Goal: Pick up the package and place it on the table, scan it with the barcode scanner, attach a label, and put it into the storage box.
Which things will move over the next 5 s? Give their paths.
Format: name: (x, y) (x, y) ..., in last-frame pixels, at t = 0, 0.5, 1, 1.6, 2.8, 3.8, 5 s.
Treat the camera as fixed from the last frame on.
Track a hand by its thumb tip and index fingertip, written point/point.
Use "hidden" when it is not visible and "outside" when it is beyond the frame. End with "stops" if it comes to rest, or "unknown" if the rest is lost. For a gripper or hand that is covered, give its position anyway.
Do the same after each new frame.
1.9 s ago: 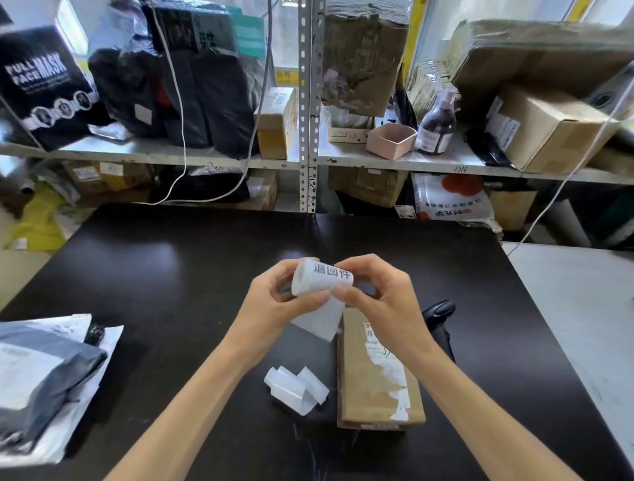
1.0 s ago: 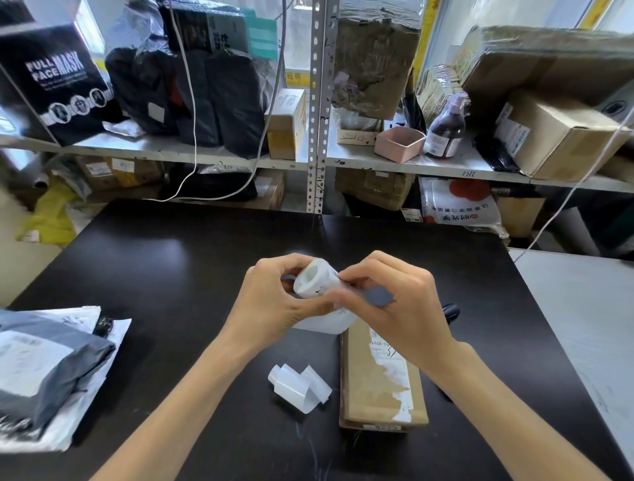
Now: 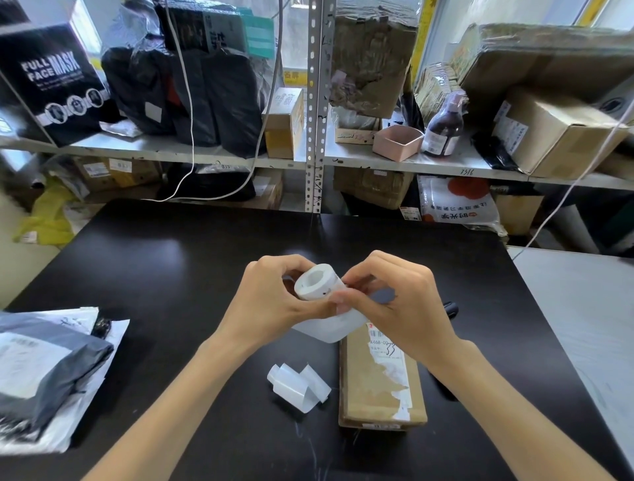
white label roll: (320, 286) (319, 290) (317, 308) (305, 322) stops
brown cardboard box with torn shipping label: (380, 371) (380, 371) (380, 371) (380, 371) (380, 371) (382, 367) outside
white return sticker: hidden hidden (379, 269) (384, 287) (378, 297) (385, 367) outside
left hand: (350, 304)/(332, 281) (346, 311)/(325, 286) (317, 332)/(332, 293) (307, 332)/(312, 301) (360, 281)/(372, 283) (376, 367)/(340, 330) outside
right hand: (333, 288)/(343, 281) (339, 283)/(343, 283) (388, 247)/(387, 263) (394, 266)/(393, 281) (395, 299)/(397, 296) (391, 363)/(419, 351) outside

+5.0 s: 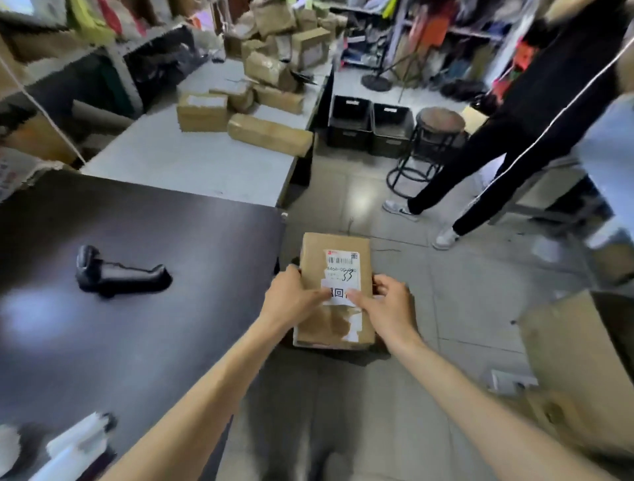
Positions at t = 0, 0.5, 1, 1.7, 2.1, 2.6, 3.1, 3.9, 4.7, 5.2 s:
brown cardboard box with torn shipping label: (336, 291) (381, 253) (361, 251) (345, 273) (347, 278) (347, 278) hidden hidden hidden hidden
white return sticker: (339, 294) (385, 254) (362, 252) (344, 278) (346, 278) (346, 278) hidden hidden hidden hidden
left hand: (331, 289)/(308, 279) (378, 250)/(359, 242) (359, 249)/(345, 242) (344, 279)/(335, 267) (341, 251)/(331, 238) (303, 189)/(284, 181) outside unknown
right hand: (346, 291)/(355, 281) (390, 254)/(396, 249) (366, 251)/(372, 247) (348, 272)/(363, 268) (360, 238)/(370, 242) (316, 172)/(323, 171) outside unknown

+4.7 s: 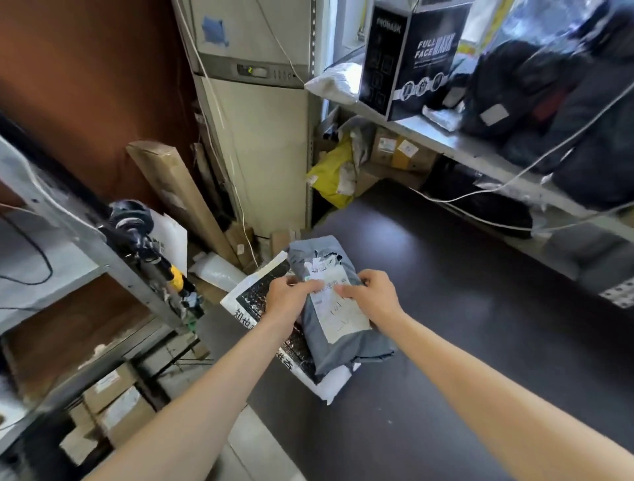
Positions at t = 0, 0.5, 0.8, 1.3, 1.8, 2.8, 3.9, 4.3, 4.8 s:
gray plastic mailer bag: (335, 303) (531, 398) outside outside outside outside outside outside outside
left hand: (324, 285)/(311, 284) (534, 392)/(505, 363) outside outside outside outside outside outside outside
right hand: (334, 288)/(358, 291) (549, 386)/(562, 403) outside outside outside outside outside outside outside

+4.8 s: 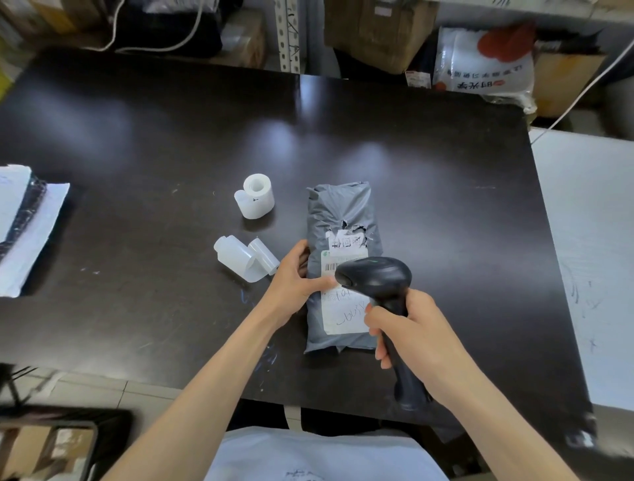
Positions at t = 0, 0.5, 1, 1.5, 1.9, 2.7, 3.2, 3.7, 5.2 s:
white label roll: (257, 196) (257, 196) (257, 196) (278, 187) (332, 177) (316, 199) (318, 202) (317, 201) (279, 198)
black barcode scanner: (390, 315) (394, 307) (428, 215) (424, 220) (430, 228) stops
white return sticker: hidden hidden hidden hidden (335, 174) hidden hidden (347, 188) (349, 213)
left hand: (337, 283)/(327, 250) (340, 277)/(331, 246) (291, 197)/(280, 175) (280, 191)/(266, 177) (326, 203)/(333, 164) (336, 189)/(319, 199) (337, 200)/(311, 200) (329, 212)/(327, 189) (340, 204)/(337, 189)
right hand: (366, 314)/(367, 316) (371, 304)/(370, 304) (412, 225)/(437, 215) (408, 231)/(436, 218) (362, 164)/(361, 164) (332, 205)/(331, 180) (335, 188)/(335, 185) (346, 170)/(348, 180) (363, 207)/(370, 194)

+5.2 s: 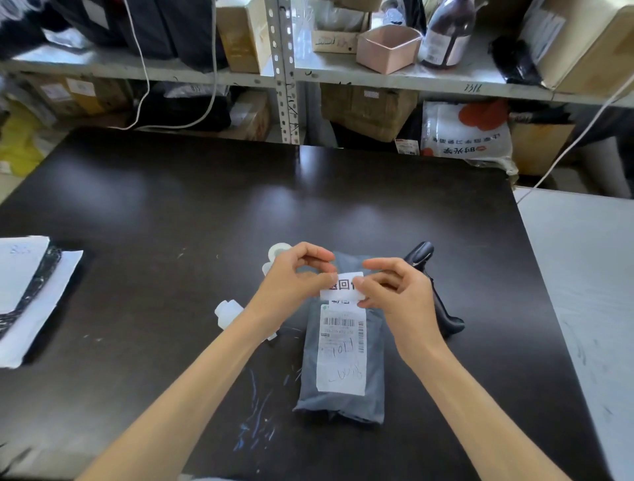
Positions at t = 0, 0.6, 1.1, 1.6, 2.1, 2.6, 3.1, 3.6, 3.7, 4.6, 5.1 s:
gray plastic mailer bag: (343, 339) (343, 339) (340, 321) (390, 381) outside outside outside outside outside outside outside
white return sticker: (344, 285) (344, 361) (340, 340) (364, 393) outside outside outside outside outside hidden hidden
left hand: (335, 276)/(332, 261) (346, 361)/(327, 334) (339, 339)/(319, 310) (367, 393)/(372, 346) outside outside outside outside outside outside (471, 434)/(463, 354)
right hand: (357, 279)/(363, 266) (353, 359)/(365, 346) (346, 338)/(366, 311) (370, 399)/(421, 418) outside outside outside outside outside outside (581, 424)/(616, 399)

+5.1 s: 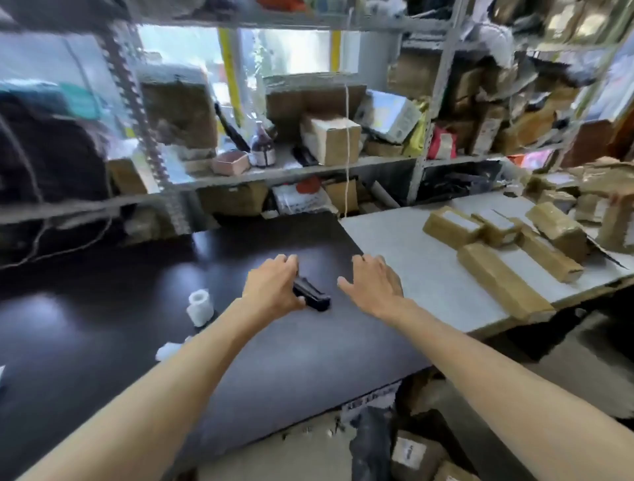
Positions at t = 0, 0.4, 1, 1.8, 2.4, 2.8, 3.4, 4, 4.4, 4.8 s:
small white padded envelope: outside outside outside outside outside (131, 316) (235, 287) (259, 292) (263, 312) (264, 331)
left hand: (308, 298)/(294, 269) (98, 340)/(71, 316) outside outside outside (75, 321)/(82, 314) (202, 279)/(206, 277) (238, 286)/(237, 279) (242, 301)/(241, 296) (244, 319)/(243, 315)
right hand: (341, 272)/(355, 263) (147, 301)/(167, 285) outside outside outside (107, 321)/(120, 311) (236, 282)/(234, 282) (265, 279)/(263, 278) (293, 276)/(303, 270) (289, 294)/(302, 279)

